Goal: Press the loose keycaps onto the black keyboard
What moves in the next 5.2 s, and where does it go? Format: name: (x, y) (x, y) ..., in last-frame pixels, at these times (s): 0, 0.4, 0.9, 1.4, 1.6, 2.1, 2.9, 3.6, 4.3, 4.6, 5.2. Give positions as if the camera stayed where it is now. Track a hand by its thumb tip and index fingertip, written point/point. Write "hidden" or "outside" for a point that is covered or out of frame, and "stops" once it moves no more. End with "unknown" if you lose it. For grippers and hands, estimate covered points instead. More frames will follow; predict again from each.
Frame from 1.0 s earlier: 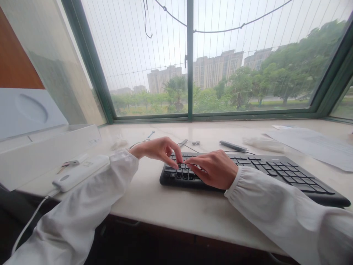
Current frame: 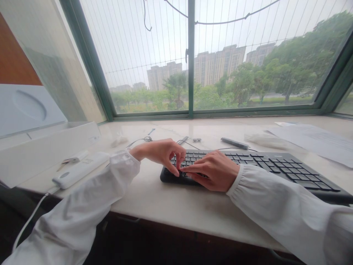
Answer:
small black keycap: (170, 140) (170, 140) (170, 140) (170, 140) (170, 140) (170, 140) (170, 140) (170, 140) (175, 134) (177, 133) (189, 158)
left hand: (177, 177)/(179, 167) (178, 176)/(179, 167) (180, 177)/(182, 169) (179, 177)/(180, 170) (180, 174)/(180, 168) (179, 176)/(176, 166) (180, 179)/(174, 163) (171, 140)/(164, 139) (170, 141)/(169, 140) (174, 136)/(175, 134) (187, 163)/(189, 158)
right hand: (190, 174)/(182, 173) (190, 173)/(181, 172) (191, 173)/(183, 174) (190, 174)/(182, 175) (190, 174)/(181, 174) (190, 175)/(181, 175) (187, 177)/(184, 180) (189, 173)/(179, 169) (187, 174)/(179, 167) (193, 160)/(189, 158) (196, 157)/(195, 159)

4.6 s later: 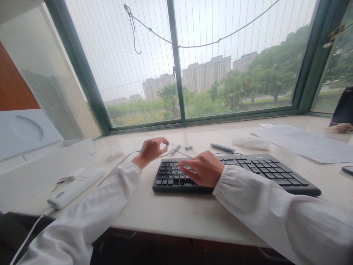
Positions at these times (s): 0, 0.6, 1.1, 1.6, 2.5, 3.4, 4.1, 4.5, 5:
small black keycap: (167, 144) (174, 168) (173, 180) (175, 182) stops
left hand: (166, 147)/(167, 144) (176, 172)/(179, 167) (174, 186)/(178, 180) (174, 187)/(177, 182) (176, 185)/(177, 181) (177, 185)/(176, 182) (177, 187)/(175, 183) (172, 157)/(169, 160) (166, 153)/(172, 156)
right hand: (181, 169)/(178, 167) (184, 165)/(185, 167) (184, 174)/(182, 175) (180, 180)/(178, 182) (183, 177)/(178, 182) (185, 181)/(177, 186) (187, 182)/(178, 187) (187, 175)/(177, 177) (192, 157)/(187, 156)

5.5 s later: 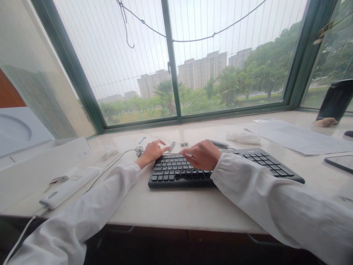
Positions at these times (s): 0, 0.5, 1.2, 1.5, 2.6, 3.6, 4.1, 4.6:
long black spacebar keycap: (172, 146) (171, 146) (186, 160) (187, 169) (185, 175) stops
left hand: (170, 147)/(166, 147) (167, 149)/(165, 149) (180, 163)/(178, 163) (179, 171)/(178, 169) (176, 179)/(176, 176) (176, 180)/(182, 175) (174, 180)/(180, 180) (175, 180)/(181, 179)
right hand: (185, 155)/(180, 155) (187, 152)/(181, 152) (196, 164)/(199, 163) (197, 174)/(196, 169) (198, 177)/(197, 174) stops

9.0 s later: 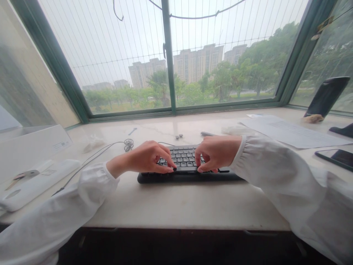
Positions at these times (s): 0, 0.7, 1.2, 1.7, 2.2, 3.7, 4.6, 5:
left hand: (172, 173)/(175, 170) (172, 174)/(176, 170) (174, 172)/(176, 169) (174, 172)/(176, 165) (175, 171)/(175, 165) (169, 170)/(179, 177) (180, 172)/(184, 169) (180, 176)/(185, 175)
right hand: (200, 171)/(201, 170) (200, 173)/(199, 169) (200, 173)/(199, 168) (199, 172)/(200, 169) (197, 171)/(201, 170) (198, 171)/(199, 168) (193, 171)/(193, 166) (196, 173)/(195, 169)

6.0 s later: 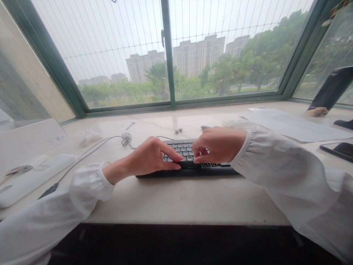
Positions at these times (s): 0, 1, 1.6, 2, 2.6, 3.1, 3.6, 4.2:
left hand: (180, 168)/(182, 161) (174, 168)/(186, 169) (171, 167)/(182, 164) (172, 166)/(176, 160) (175, 166)/(173, 160) (174, 167)/(177, 160) (165, 162)/(183, 168) (172, 163)/(182, 170)
right hand: (196, 162)/(198, 160) (200, 163)/(199, 161) (200, 164)/(199, 162) (200, 165)/(199, 162) (199, 163)/(198, 161) (191, 164)/(200, 159) (190, 167)/(199, 159) (191, 167)/(199, 159)

